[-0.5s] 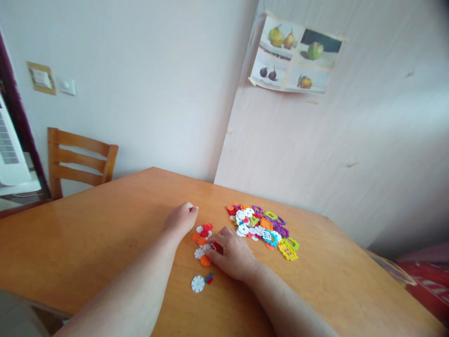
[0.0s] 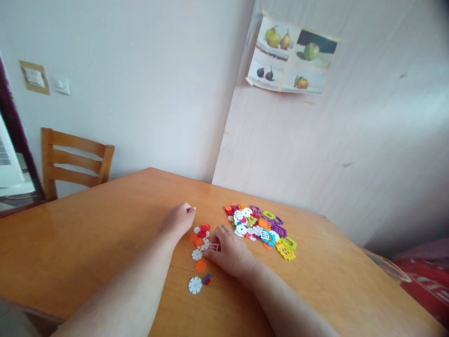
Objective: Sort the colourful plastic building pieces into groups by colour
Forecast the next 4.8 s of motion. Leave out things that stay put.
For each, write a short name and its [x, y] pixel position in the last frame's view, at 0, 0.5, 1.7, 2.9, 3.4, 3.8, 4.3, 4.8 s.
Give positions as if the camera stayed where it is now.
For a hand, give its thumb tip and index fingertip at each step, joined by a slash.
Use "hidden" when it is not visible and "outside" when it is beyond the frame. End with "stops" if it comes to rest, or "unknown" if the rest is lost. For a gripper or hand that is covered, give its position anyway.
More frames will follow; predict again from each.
white lattice window piece: [214, 246] [247, 222] [245, 224] hidden hidden hidden hidden hidden
small blue peg: [206, 278] [206, 278] [206, 278] [206, 278] [206, 278] [206, 278] [218, 254] hidden
right hand: [207, 254]/[214, 246] [240, 221]/[240, 218] [224, 242]/[225, 238] [213, 288]/[213, 275] [224, 262]/[222, 263] [233, 239]/[233, 240] [226, 255]/[227, 256] [218, 253]/[216, 254]

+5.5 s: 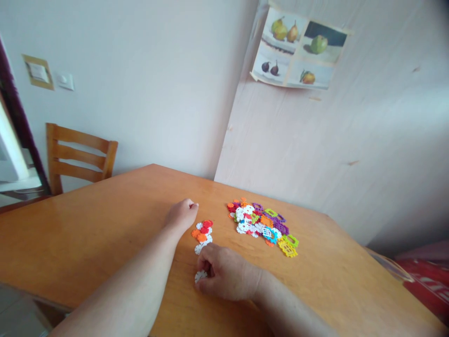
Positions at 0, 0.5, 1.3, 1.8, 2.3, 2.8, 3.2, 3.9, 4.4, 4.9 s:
large orange snowflake disc: [203, 261] [203, 261] [206, 258] [251, 219] hidden hidden hidden hidden hidden hidden
small orange snowflake disc: hidden hidden hidden hidden hidden [215, 236] [215, 236] [248, 217] hidden hidden
red snowflake disc: hidden hidden hidden hidden hidden [215, 228] [215, 228] [215, 228] [219, 233] [241, 216]
left hand: [197, 205]/[193, 212] [197, 205]/[193, 212] [197, 205]/[194, 212] [201, 206]/[198, 213] [217, 216]/[218, 218] [211, 210]/[212, 213] [211, 210]/[212, 213] [212, 211]/[213, 215] [218, 217]/[218, 220] [212, 210]/[211, 215]
right hand: [204, 285]/[203, 278] [257, 210]/[259, 208] [207, 262]/[209, 257] [246, 217]/[245, 215] [225, 230]/[222, 226] [223, 229]/[221, 234] [239, 218]/[240, 215] [240, 217]/[243, 211] [222, 235]/[220, 233] [241, 220]/[242, 216]

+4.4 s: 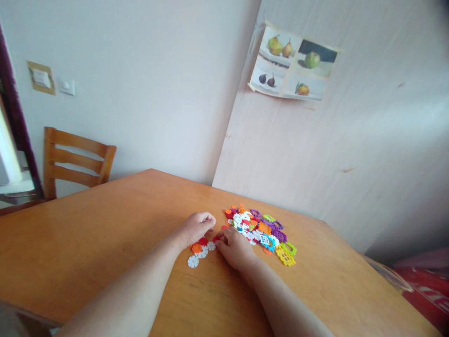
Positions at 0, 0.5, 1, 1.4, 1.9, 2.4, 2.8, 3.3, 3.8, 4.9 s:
red snowflake disc: [216, 240] [239, 223] hidden hidden hidden hidden hidden hidden hidden hidden
small white snowflake disc: [211, 246] [211, 246] [210, 246] [231, 224] hidden hidden hidden hidden hidden hidden
red snowflake disc: [203, 242] [203, 242] [203, 242] [203, 242] [203, 242] [213, 241] [221, 241] hidden hidden hidden
small white snowflake disc: hidden [200, 239] [200, 239] [200, 239] [200, 239] [200, 239] [200, 239] [200, 239] [200, 239] [213, 241]
left hand: [215, 223]/[215, 226] [210, 216]/[209, 222] stops
right hand: [220, 243]/[218, 240] [239, 226]/[240, 223] [215, 251]/[218, 248] [232, 226]/[237, 229] [209, 248]/[203, 240] [211, 248]/[209, 241] [221, 239]/[220, 240] [213, 242]/[210, 234] [204, 256]/[202, 255] [217, 245]/[218, 245]

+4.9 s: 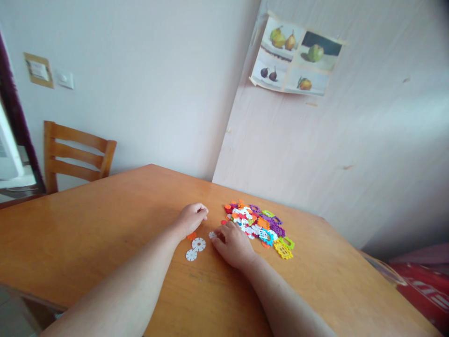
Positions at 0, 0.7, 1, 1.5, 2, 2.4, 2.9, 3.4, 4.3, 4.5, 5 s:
small white snowflake disc: [212, 235] [210, 238] [228, 223] hidden hidden hidden hidden hidden hidden hidden hidden
white snowflake disc: [199, 244] [199, 244] [199, 244] [199, 244] [203, 246] [239, 214] hidden hidden hidden hidden hidden
white snowflake disc: [192, 255] [192, 255] [192, 255] [192, 255] [192, 255] [192, 255] [191, 255] [215, 232] hidden hidden hidden
orange snowflake disc: [192, 236] [192, 236] [192, 236] [192, 236] [192, 236] [192, 236] [192, 236] [192, 236] [196, 245] [198, 245] [203, 247]
right hand: [217, 238]/[217, 239] [213, 241]/[215, 240] [226, 225]/[228, 226] [207, 244]/[206, 237] [204, 252]/[208, 243] [239, 218]/[242, 213] [192, 262]/[195, 257] [217, 232]/[218, 232] [201, 250]/[198, 249] [200, 250]/[198, 246] [207, 251]/[204, 245]

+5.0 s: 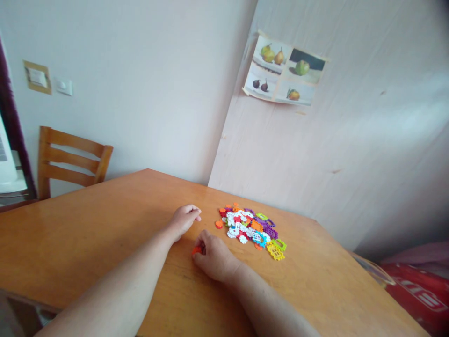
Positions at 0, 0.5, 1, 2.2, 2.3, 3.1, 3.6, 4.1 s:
orange snowflake disc: [197, 250] [258, 223] hidden hidden hidden hidden hidden hidden
left hand: [201, 211]/[200, 216] [200, 212]/[198, 218] [201, 215]/[196, 219] [252, 224]/[244, 216] [249, 226]/[243, 220] [222, 221]/[223, 219] [248, 213]/[245, 211] [259, 236]/[258, 232]
right hand: [201, 254]/[199, 248] [260, 226]/[257, 221] [289, 238]/[284, 244] [285, 235]/[280, 245] stops

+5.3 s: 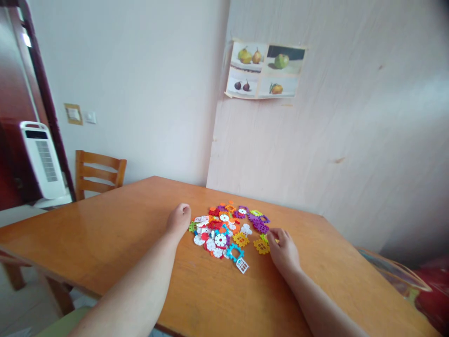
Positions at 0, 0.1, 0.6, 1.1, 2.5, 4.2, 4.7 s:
left hand: [188, 209]/[190, 209] [188, 209]/[190, 210] [191, 208]/[192, 212] [192, 208]/[192, 213] [173, 201]/[178, 204] [166, 199]/[172, 203] [199, 205]/[199, 213]
right hand: [269, 233]/[269, 233] [265, 231]/[267, 227] [236, 230]/[238, 225] [251, 212]/[251, 213] [201, 209]/[203, 213] [214, 198]/[215, 207] [229, 215]/[230, 221]

